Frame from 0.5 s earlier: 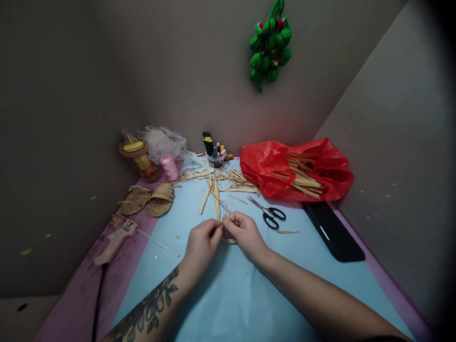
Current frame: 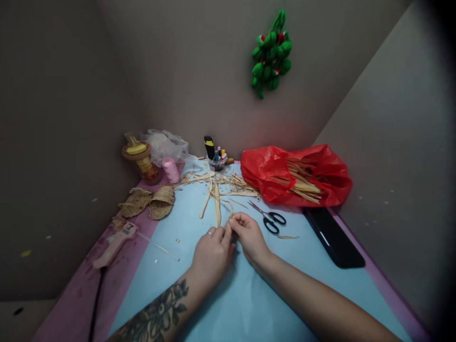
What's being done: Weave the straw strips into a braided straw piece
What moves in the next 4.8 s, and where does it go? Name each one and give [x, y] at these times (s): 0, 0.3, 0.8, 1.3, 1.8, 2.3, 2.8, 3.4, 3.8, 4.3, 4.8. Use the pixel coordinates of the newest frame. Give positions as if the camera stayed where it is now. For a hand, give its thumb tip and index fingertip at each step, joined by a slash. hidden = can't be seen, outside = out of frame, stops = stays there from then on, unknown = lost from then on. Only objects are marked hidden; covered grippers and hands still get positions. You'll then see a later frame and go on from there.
braided straw piece: [231, 217] [233, 221] [225, 224] [221, 225] [223, 227] [217, 225] [221, 224] [223, 225] [228, 220] [223, 222] [223, 222]
left hand: [230, 244]/[231, 227] [222, 230]/[225, 221] [225, 230]/[224, 236] [221, 226]/[219, 235] [224, 231]/[219, 237] [219, 221]/[215, 232] [219, 226]/[218, 235] [222, 229]/[219, 237] [226, 238]/[228, 238] [224, 231]/[228, 234] [224, 228]/[223, 238]
right hand: [229, 220]/[233, 225] [230, 223]/[234, 228] [226, 228]/[227, 232] [228, 227]/[228, 227] [217, 247]/[213, 251] [223, 230]/[221, 225] [222, 229]/[225, 235] [227, 229]/[228, 233] [226, 225]/[231, 228] [223, 228]/[228, 234] [224, 229]/[226, 233]

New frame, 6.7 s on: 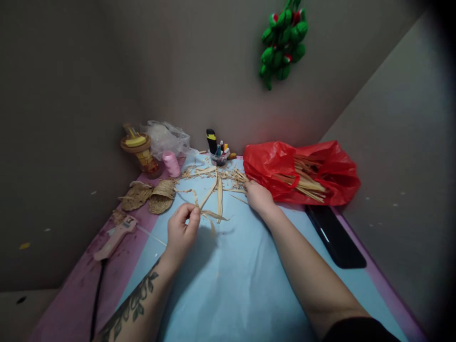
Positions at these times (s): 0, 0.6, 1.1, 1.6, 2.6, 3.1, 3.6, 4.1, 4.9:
braided straw piece: [197, 204] [202, 205] [211, 209] [209, 211] [219, 207] [251, 191] [266, 179] [254, 194] [228, 211]
narrow straw strip: [207, 197] [207, 197] [207, 197] [207, 197] [207, 197] [207, 197] [209, 190] [157, 199] [220, 227]
flat pale straw strip: [240, 190] [227, 187] [234, 194] stops
left hand: [197, 210]/[198, 218] [205, 210]/[207, 219] [211, 213]/[209, 223] [208, 211]/[209, 219] [215, 216]/[210, 208] [211, 214]/[210, 212] [200, 199]/[200, 197] [191, 217]/[192, 212] [225, 225]/[222, 229]
right hand: [248, 190]/[245, 189] [226, 194]/[230, 202] [216, 217]/[222, 225] [209, 230]/[206, 230] [218, 206]/[222, 212] [250, 195]/[254, 200] [268, 188]/[269, 194] [256, 198]/[257, 202] [228, 217]/[231, 222]

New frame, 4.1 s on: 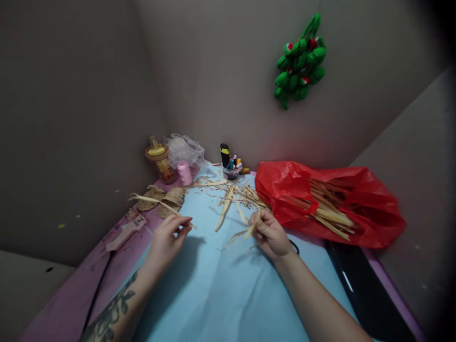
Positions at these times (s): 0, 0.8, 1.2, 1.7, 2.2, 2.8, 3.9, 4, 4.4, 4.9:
braided straw piece: [256, 215] [228, 228] [226, 231] [225, 230] [227, 229] [230, 229] [225, 225] stops
narrow straw strip: [162, 204] [216, 243] [216, 253] [219, 245] hidden hidden hidden hidden hidden hidden
left hand: [190, 226]/[193, 221] [221, 242]/[218, 245] [222, 242]/[216, 245] [218, 243]/[217, 248] [222, 245]/[222, 252] [228, 264]/[235, 247] [226, 233]/[221, 242] [226, 231]/[222, 241] stops
right hand: [257, 220]/[259, 224] [226, 234]/[230, 240] [224, 237]/[228, 243] [222, 237]/[226, 244] [225, 235]/[228, 243] [227, 233]/[231, 240] [225, 234]/[226, 233] [224, 233]/[226, 232] [228, 229]/[231, 226] [219, 251]/[217, 261]

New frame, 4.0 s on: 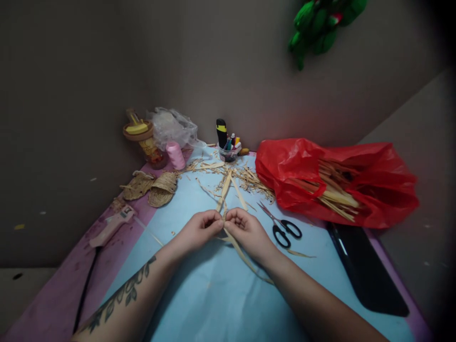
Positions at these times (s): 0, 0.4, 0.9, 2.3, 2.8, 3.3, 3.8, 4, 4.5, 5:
left hand: [226, 222]/[221, 231] [223, 220]/[220, 228] [227, 222]/[223, 229] [217, 218]/[219, 223] [226, 228]/[227, 230] [220, 221]/[222, 212] [225, 224]/[220, 232] [223, 222]/[218, 229] [221, 222]/[216, 230] [218, 219]/[215, 227]
right hand: [224, 223]/[225, 222] [228, 220]/[230, 215] [219, 244]/[217, 255] [223, 219]/[225, 225] [226, 218]/[229, 222] [223, 216]/[227, 223] [223, 223]/[223, 227] [221, 222]/[223, 225] [221, 227]/[225, 225] [220, 226]/[216, 231]

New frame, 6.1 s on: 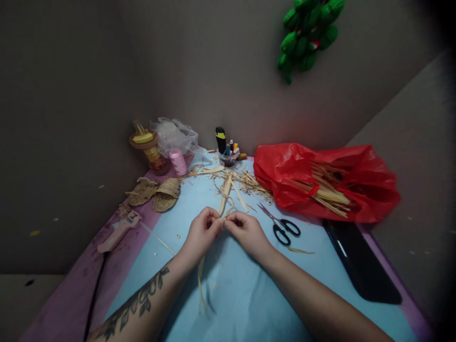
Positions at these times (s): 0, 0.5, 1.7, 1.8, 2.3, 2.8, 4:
left hand: [225, 220]/[221, 222] [226, 222]/[223, 229] [225, 226]/[222, 235] [226, 225]/[222, 235] [221, 218]/[219, 228] [225, 221]/[221, 230] [224, 224]/[225, 220]
right hand: [225, 222]/[227, 228] [229, 219]/[231, 224] [225, 225]/[227, 229] [227, 224]/[227, 228] [230, 221]/[232, 218] [222, 241]/[216, 246] [231, 219]/[231, 224]

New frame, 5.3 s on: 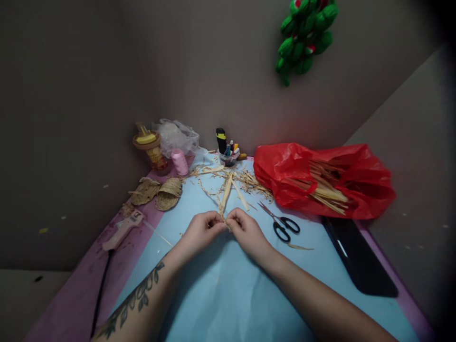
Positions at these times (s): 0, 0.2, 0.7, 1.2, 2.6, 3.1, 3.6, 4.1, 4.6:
braided straw piece: [222, 214] [222, 214] [223, 211] [223, 212] [218, 205] [216, 205] [219, 204] [220, 209] [222, 211]
left hand: [227, 225]/[224, 230] [228, 223]/[225, 230] [228, 221]/[223, 226] [229, 221]/[224, 228] [221, 211]/[217, 216] [218, 209]/[216, 216] [222, 210]/[218, 217] [223, 214]/[217, 215] [223, 214]/[219, 217]

